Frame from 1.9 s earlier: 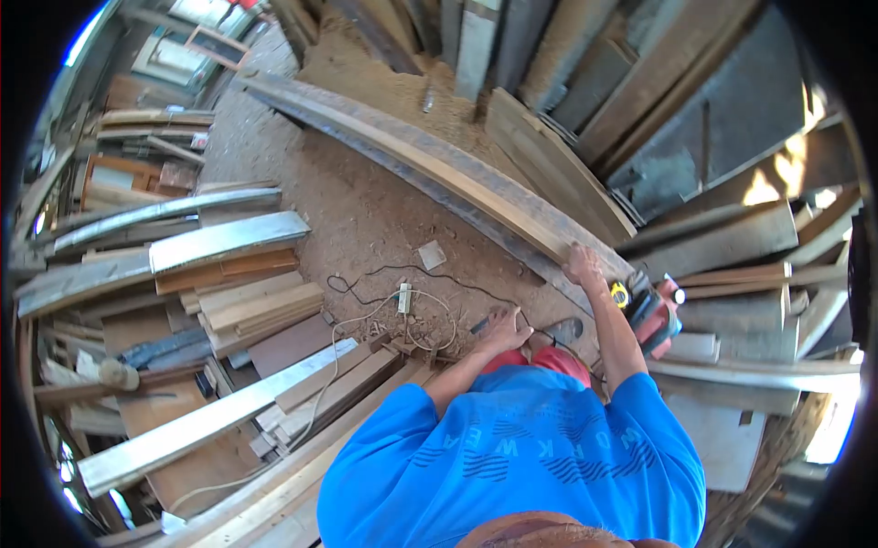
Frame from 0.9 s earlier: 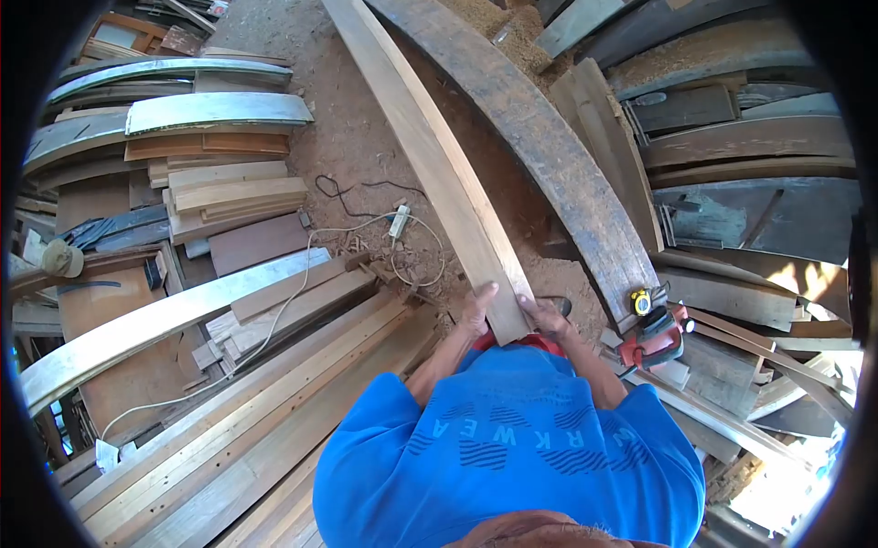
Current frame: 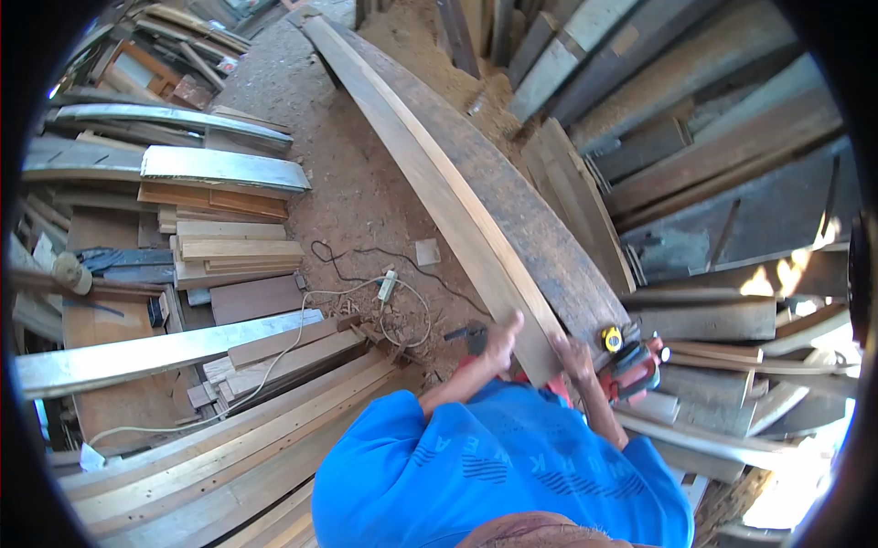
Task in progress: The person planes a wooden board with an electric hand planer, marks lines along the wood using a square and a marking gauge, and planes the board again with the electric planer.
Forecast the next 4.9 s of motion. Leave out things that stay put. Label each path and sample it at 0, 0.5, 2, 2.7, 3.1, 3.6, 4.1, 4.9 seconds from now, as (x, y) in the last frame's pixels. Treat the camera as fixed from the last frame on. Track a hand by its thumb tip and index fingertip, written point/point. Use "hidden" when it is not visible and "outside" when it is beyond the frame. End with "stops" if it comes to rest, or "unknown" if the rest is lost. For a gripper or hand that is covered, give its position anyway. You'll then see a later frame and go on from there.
long pale wooden board: (450, 195) (436, 207) (457, 193) (511, 200) (529, 206) (473, 168) (439, 228) (439, 256)
red and teal electric hand planer: (632, 370) (632, 370) (632, 370) (632, 370) (632, 370) (630, 367) (632, 379) (583, 331)
yellow and black tape measure: (612, 338) hidden (715, 400) (749, 389) stops
left hand: (518, 313)/(522, 315) (461, 270)/(486, 270) (513, 247)/(511, 256) (555, 257)/(559, 263) (562, 235)/(576, 242) (485, 192)/(526, 201) (432, 289)/(482, 262) (461, 326)/(467, 329)
right hand: (554, 337)/(560, 350) (585, 312)/(602, 297) (714, 393)/(721, 406) (750, 390)/(759, 398) (678, 379)/(677, 381) (634, 372)/(639, 370) (642, 372)/(647, 366) (587, 342)/(590, 331)

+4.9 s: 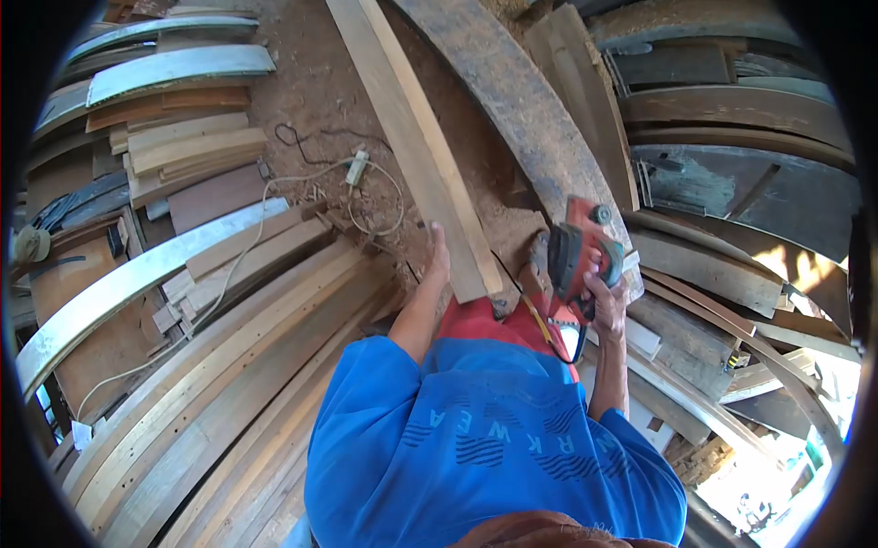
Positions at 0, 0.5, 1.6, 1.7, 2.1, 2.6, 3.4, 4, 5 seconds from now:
long pale wooden board: (412, 137) (500, 123) (490, 90) stops
red and teal electric hand planer: (583, 253) (631, 239) (594, 220) (591, 216) (539, 118) (541, 118) (552, 137) (571, 167) (568, 163)
left hand: (435, 222)/(442, 224) (512, 169)/(500, 179) (512, 307)/(506, 295) (507, 312)/(500, 300) (515, 295)/(503, 287) (515, 292)/(505, 285) (511, 296)/(502, 286) (520, 192)/(523, 190) (515, 196)/(526, 197)
right hand: (590, 273)/(594, 258) (639, 261)/(640, 245) (609, 236)/(603, 236) (603, 235)/(598, 230) (550, 108)/(554, 126) (545, 107)/(546, 121) (558, 135)/(558, 129) (583, 177)/(578, 162) (581, 172)/(571, 164)

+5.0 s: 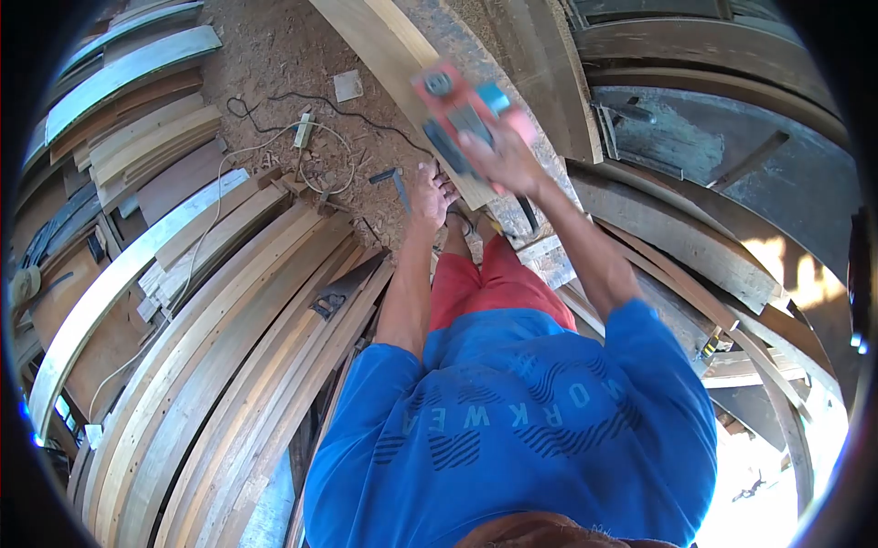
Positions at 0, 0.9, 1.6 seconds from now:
red and teal electric hand planer: (466, 121) (377, 8) (488, 154)
left hand: (421, 161)/(444, 157) (456, 169)/(445, 160) (433, 238)/(415, 207)
right hand: (460, 139)/(464, 124) outside/(379, 10) (491, 189)/(496, 181)

